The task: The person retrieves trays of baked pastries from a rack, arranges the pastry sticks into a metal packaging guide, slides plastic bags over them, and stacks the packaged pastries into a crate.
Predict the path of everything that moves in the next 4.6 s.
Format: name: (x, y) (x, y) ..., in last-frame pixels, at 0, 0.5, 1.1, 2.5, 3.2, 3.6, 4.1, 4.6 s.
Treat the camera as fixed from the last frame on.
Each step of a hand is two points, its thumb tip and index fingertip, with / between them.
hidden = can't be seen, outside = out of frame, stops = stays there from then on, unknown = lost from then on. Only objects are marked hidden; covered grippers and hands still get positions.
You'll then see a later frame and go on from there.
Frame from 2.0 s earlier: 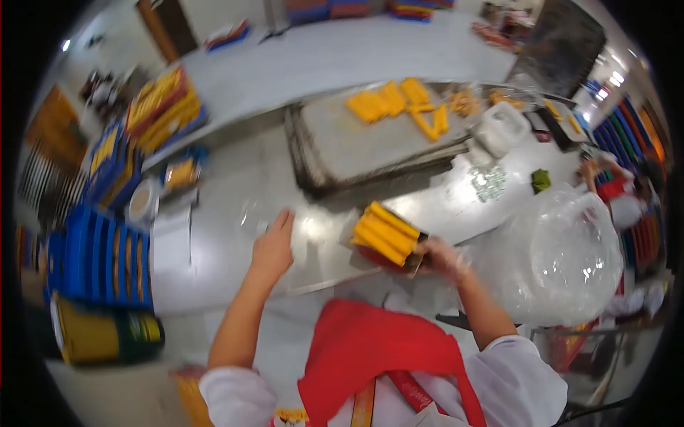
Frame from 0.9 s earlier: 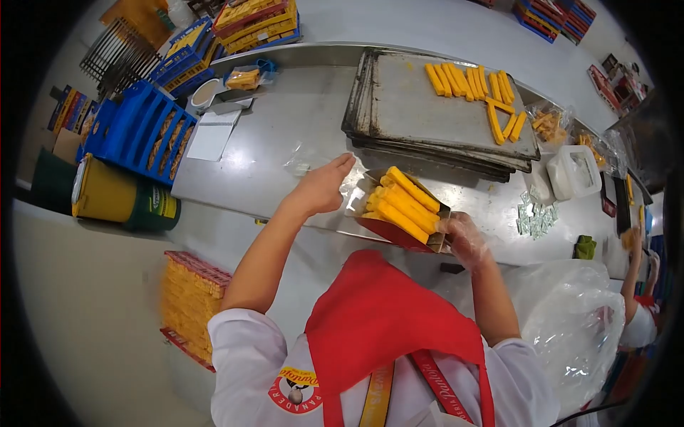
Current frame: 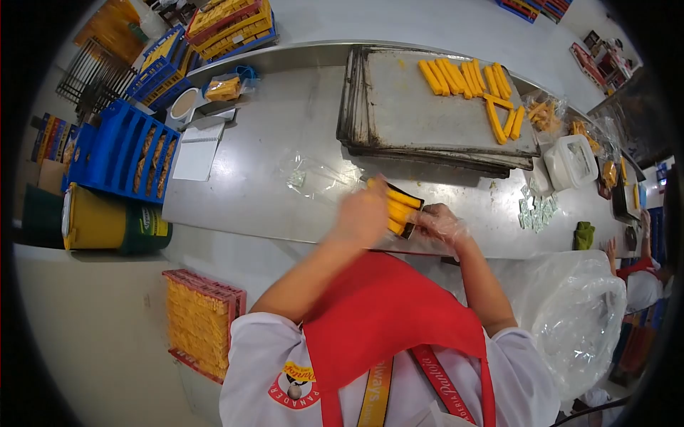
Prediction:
metal packaging guide: (402, 211) (385, 205) (382, 205) (415, 209) (421, 203) stops
clear plastic bag: (326, 181) (329, 187) (318, 183) (342, 195) (335, 187) (328, 191) (317, 195) (308, 195)
bundle of yellow pastry sticks: (393, 208) (374, 200) (370, 198) (359, 198) (334, 188) (330, 196) (318, 198) (313, 205)
left hand: (377, 202)/(374, 180) (304, 179)/(300, 156) (335, 175)/(336, 173) (376, 221)/(398, 172) (330, 214)/(327, 175) (347, 223)/(315, 177) (340, 222)/(312, 182) (321, 213)/(311, 180)
right hand: (410, 215)/(415, 223) (402, 207)/(410, 214) (404, 196)/(404, 188) (442, 218)/(445, 199) (462, 183)/(459, 159) (369, 215)/(353, 179) (357, 204)/(355, 168) (341, 188)/(342, 188)

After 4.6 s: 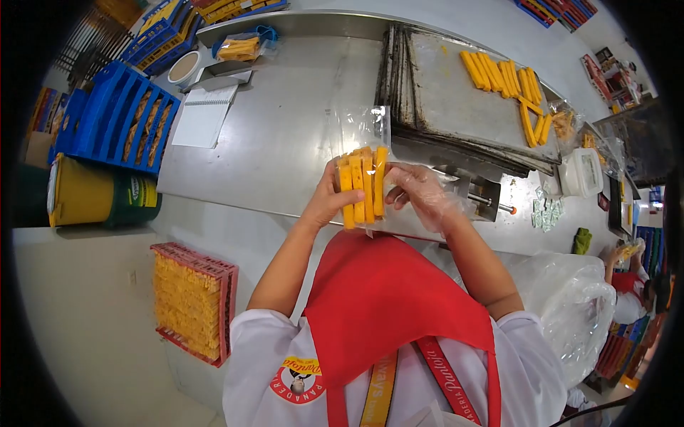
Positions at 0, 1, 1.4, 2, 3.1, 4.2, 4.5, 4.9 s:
metal packaging guide: (470, 192) (464, 198) (447, 191) (348, 157) (366, 181) (410, 192) stops
clear plastic bag: (362, 176) (289, 53) (285, 25) (285, 31) stops
bundle of yellow pastry sticks: (362, 187) (287, 54) (285, 25) (286, 33) stops
handful of yellow pastry sticks: (481, 70) (481, 70) (481, 70) (481, 70) (451, 153) (415, 195) stops
few yellow pastry sticks: (537, 128) (537, 128) (537, 128) (537, 128) (537, 128) (538, 123) (540, 135) (497, 116)
left hand: (363, 195)/(348, 157) (302, 66)/(268, 56) (305, 35)/(273, 33) (368, 153)/(324, 119) (355, 204)/(365, 156) (404, 214)/(419, 175) stops
right hand: (392, 171)/(385, 169) (498, 210)/(507, 199) (469, 214)/(468, 213) (452, 130)/(466, 124) (483, 173)/(459, 155) (535, 133)/(552, 133) (542, 148)/(546, 152) (511, 125)/(514, 122)

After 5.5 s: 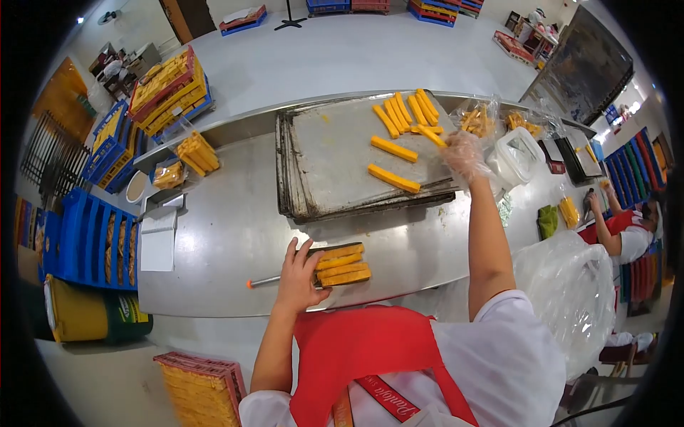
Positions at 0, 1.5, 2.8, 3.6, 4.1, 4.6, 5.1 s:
few yellow pastry sticks: (393, 164) (393, 164) (393, 164) (393, 164) (393, 164) (373, 170) (381, 157)
handful of yellow pastry sticks: (393, 115) (393, 115) (387, 115) (440, 176) (344, 265) stops
right hand: (438, 150)/(443, 142) (409, 117)/(412, 116) (386, 136)/(396, 117) (444, 198)/(454, 180) (365, 281)/(356, 251) (369, 210)/(379, 189) (423, 126)/(434, 122)

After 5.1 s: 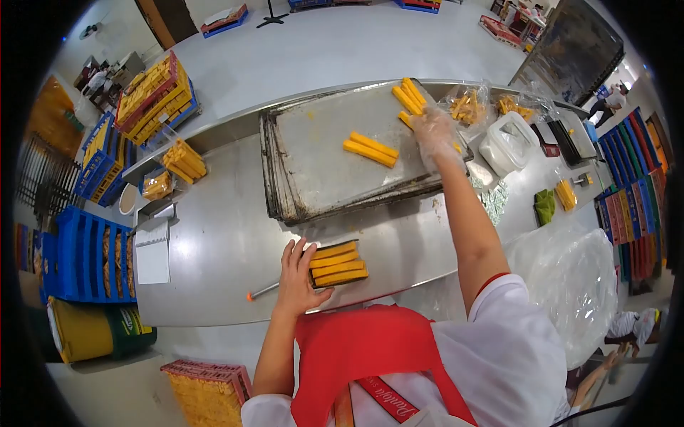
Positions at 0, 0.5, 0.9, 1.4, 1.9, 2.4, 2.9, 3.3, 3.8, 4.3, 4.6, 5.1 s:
handful of yellow pastry sticks: (409, 96) (409, 94) (390, 109) (380, 128) (381, 131) (378, 132) (378, 133) (368, 146) (384, 228) (331, 264) stops
right hand: (411, 117)/(422, 112) (404, 104)/(417, 104) (399, 123)/(404, 111) (393, 144)/(402, 115) (406, 146)/(406, 133) (400, 156)/(403, 149) (394, 132)/(394, 128) (373, 172)/(388, 139) (412, 248)/(396, 215) (341, 280)/(338, 239) (391, 188)/(393, 179) (433, 133)/(438, 128)

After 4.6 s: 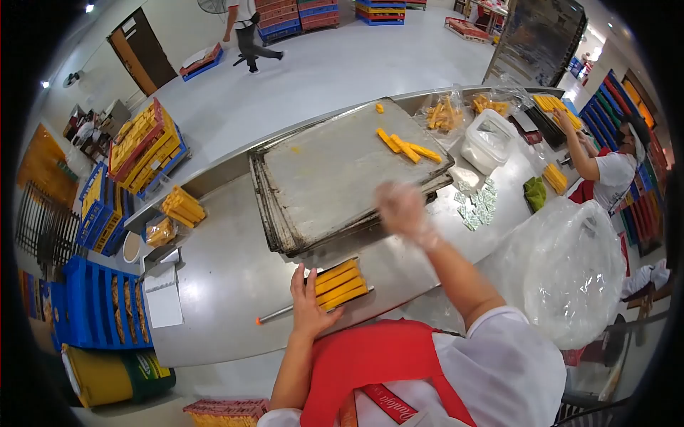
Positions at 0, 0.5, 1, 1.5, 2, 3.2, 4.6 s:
broken pastry stick pieces: (406, 147) (408, 145) (392, 139) (385, 96) (371, 94) (528, 91) hidden
left hand: (343, 306)/(316, 269) (341, 307)/(316, 268) (341, 306)/(316, 268) (341, 306)/(317, 267) (340, 308)/(317, 268) (353, 305)/(318, 269) (380, 308)/(349, 270)
right hand: (379, 207)/(380, 198) (410, 147)/(415, 141) (399, 143)/(411, 134) (388, 99)/(393, 94) (376, 95)/(378, 95) (523, 83)/(521, 81) (649, 173)/(643, 160)

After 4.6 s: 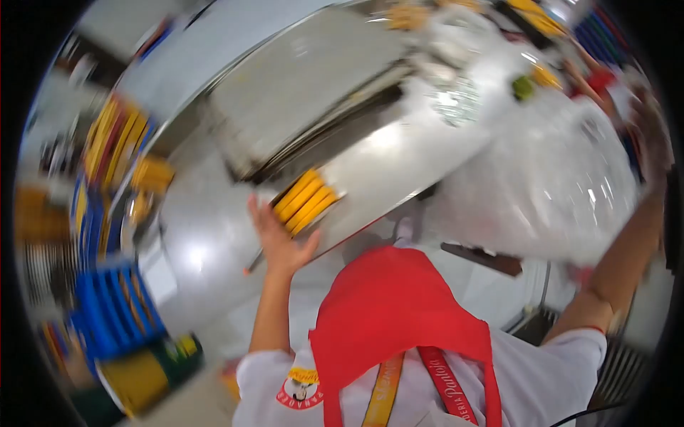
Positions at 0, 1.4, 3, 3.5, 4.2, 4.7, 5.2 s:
metal-framed rack door: hidden (573, 423) hidden hidden (366, 398) stops
baking tray full of pastry sticks: hidden hidden (525, 394) (525, 394) (515, 386) (495, 355) (528, 337)
left hand: (318, 231)/(268, 199) (554, 302)/(585, 286) unknown
right hand: (648, 107)/(639, 89) (584, 409)/(586, 409) (515, 385)/(515, 383) (512, 390)/(517, 392) (504, 382)/(503, 380) (477, 344)/(473, 344) (498, 350)/(499, 353)

